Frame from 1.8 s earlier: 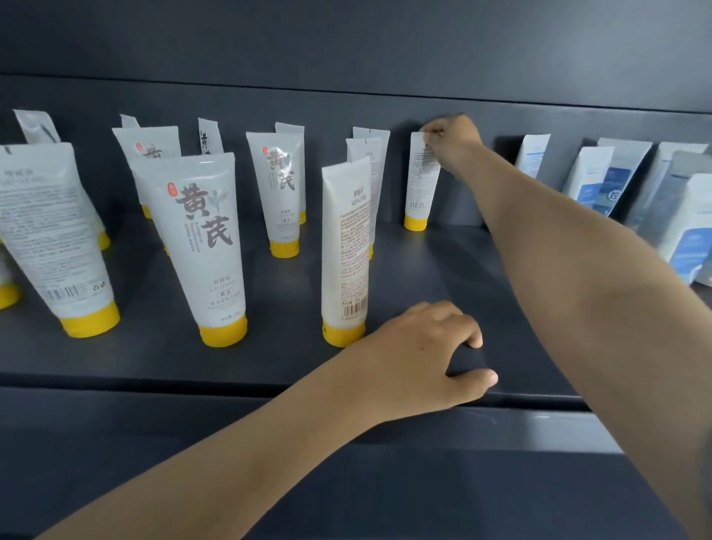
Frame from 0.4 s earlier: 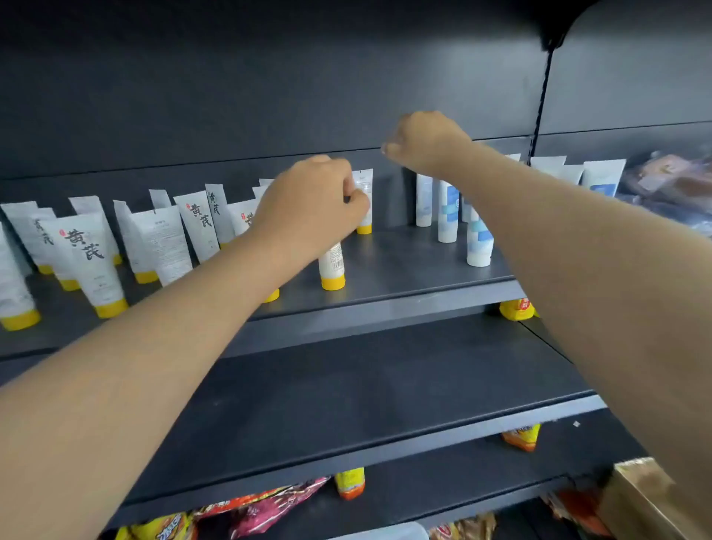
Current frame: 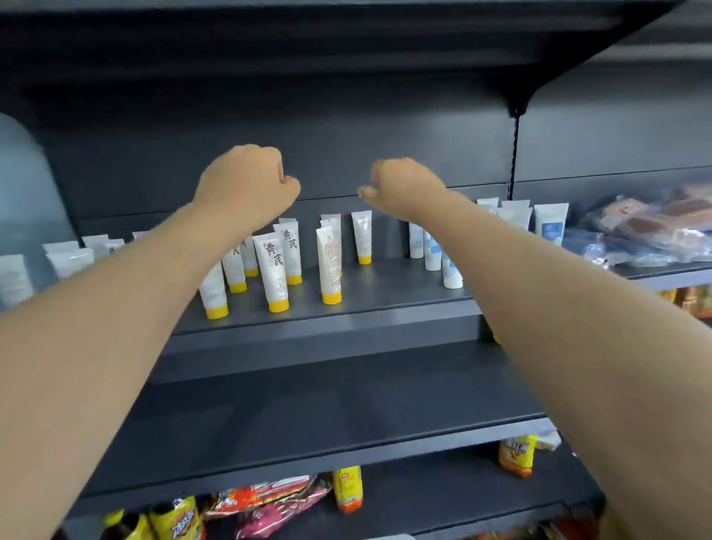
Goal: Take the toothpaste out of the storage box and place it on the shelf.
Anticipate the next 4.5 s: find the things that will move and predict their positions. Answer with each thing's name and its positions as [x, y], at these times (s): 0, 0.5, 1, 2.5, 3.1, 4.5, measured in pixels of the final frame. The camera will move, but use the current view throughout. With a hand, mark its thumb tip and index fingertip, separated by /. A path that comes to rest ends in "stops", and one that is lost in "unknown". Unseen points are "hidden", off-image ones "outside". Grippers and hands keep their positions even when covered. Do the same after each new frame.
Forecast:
white tube with yellow cap: hidden outside outside outside outside [319, 539]
white and blue tube: hidden outside outside outside outside [428, 496]
left hand: [284, 172]/[275, 178] [167, 298]/[146, 287] [197, 501]/[179, 489] outside outside [302, 505]/[297, 527]
right hand: [366, 184]/[380, 187] [369, 279]/[387, 269] [339, 487]/[359, 454] outside outside [427, 465]/[441, 469]

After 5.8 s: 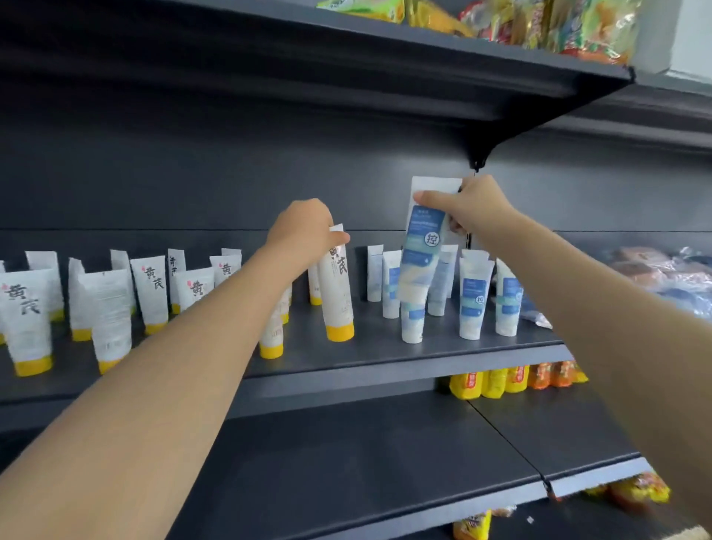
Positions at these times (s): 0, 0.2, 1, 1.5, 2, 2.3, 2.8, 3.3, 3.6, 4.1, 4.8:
white tube with yellow cap: [335, 284] [325, 271] [318, 297] [327, 297] [324, 286] stops
white and blue tube: [424, 238] [405, 210] [385, 216] [379, 212] [362, 243] [351, 258] [350, 273] stops
left hand: [341, 232]/[316, 241] [330, 225]/[318, 228] [330, 260]/[318, 262] [333, 245]/[324, 248] [367, 338]/[365, 330] [368, 338]/[365, 328] [369, 340]/[364, 331] [368, 338]/[364, 330] [368, 339]/[365, 330] [359, 338]/[355, 335] [293, 195]/[274, 199]
right hand: [415, 195]/[444, 205] [393, 172]/[415, 179] [372, 191]/[388, 196] [367, 185]/[378, 189] [353, 226]/[358, 225] [346, 243]/[346, 241] [348, 254]/[344, 250] [347, 250]/[345, 247] [346, 238]/[347, 236] [353, 209]/[362, 210] [379, 206]/[401, 203]

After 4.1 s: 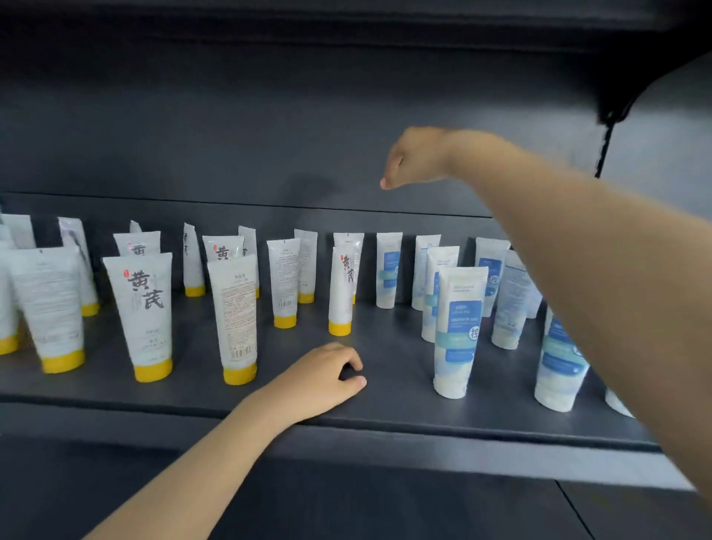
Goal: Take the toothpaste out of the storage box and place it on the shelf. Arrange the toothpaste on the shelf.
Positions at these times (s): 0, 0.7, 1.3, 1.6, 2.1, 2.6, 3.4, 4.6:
left hand: [366, 373]/[365, 366] [134, 128]/[134, 142] unknown
right hand: [380, 180]/[398, 183] [342, 160]/[403, 157] unknown

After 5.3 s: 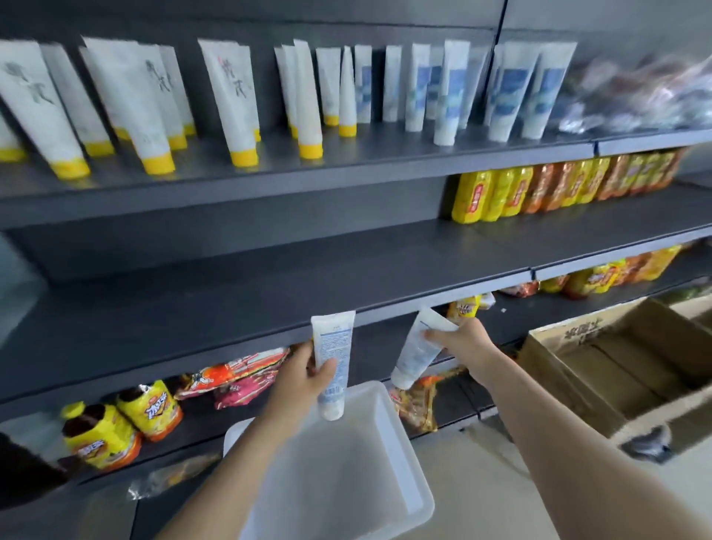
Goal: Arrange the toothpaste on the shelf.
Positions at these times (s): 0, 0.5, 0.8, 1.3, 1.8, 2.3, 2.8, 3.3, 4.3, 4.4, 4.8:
white and blue tube: [332, 363] [458, 249] [458, 162] [417, 66] [399, 84] [391, 87] [388, 98] [400, 97] stops
white and blue tube: [421, 349] [561, 232] [570, 143] [497, 9] [416, 18] [391, 74] [395, 72] [443, 24] stops
left hand: [338, 359]/[335, 349] [459, 240]/[449, 224] [462, 146]/[449, 126] [420, 52]/[414, 44] [398, 74]/[396, 66] [390, 80]/[391, 69] [389, 89]/[386, 83] [402, 86]/[396, 82] [413, 97]/[398, 99] [414, 97]/[398, 101] [415, 118]/[391, 120]
right hand: [419, 334]/[429, 335] [551, 195]/[555, 210] [558, 102]/[557, 110] outside outside [382, 67]/[381, 63] [381, 42]/[377, 39] [455, 23]/[450, 32] [445, 153]/[449, 158] [445, 153]/[448, 159] [445, 155]/[449, 165]

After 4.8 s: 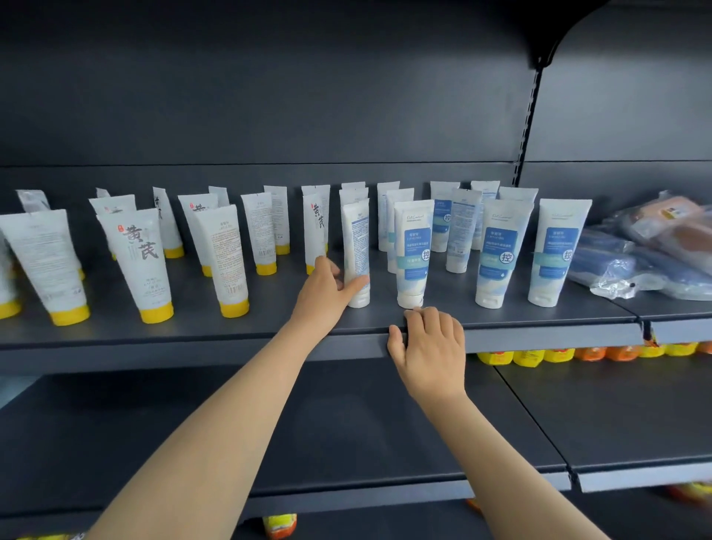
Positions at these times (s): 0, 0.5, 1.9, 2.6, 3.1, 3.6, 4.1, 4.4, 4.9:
left hand: [366, 276]/[339, 273] [311, 290]/[297, 283] unknown
right hand: [399, 325]/[412, 332] [395, 300]/[412, 295] unknown

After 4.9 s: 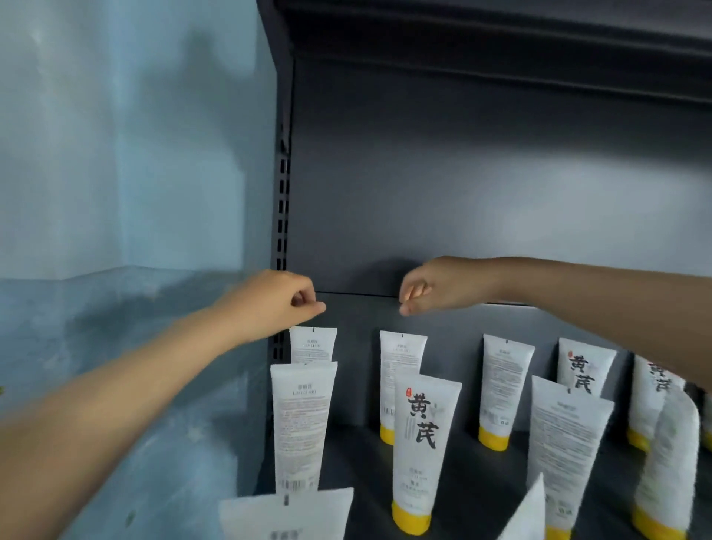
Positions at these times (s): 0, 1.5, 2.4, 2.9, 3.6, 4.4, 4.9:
white tube with yellow cap: [313, 346] [323, 378] [333, 381] [334, 382] [319, 360] [319, 351] [318, 350]
white tube with yellow cap: [397, 372] [405, 372] [406, 371] [406, 374] [394, 375] [399, 369] [404, 354]
left hand: [325, 305]/[312, 309] [332, 339]/[331, 343] [342, 340]/[343, 337] [342, 340]/[342, 339] [326, 343]/[326, 336] [326, 343]/[324, 324] [311, 267]/[302, 266]
right hand: [395, 309]/[401, 306] [399, 342]/[407, 340] [411, 348]/[397, 341] [401, 348]/[408, 346] [390, 348]/[398, 341] [394, 348]/[414, 332] [371, 299]/[390, 287]

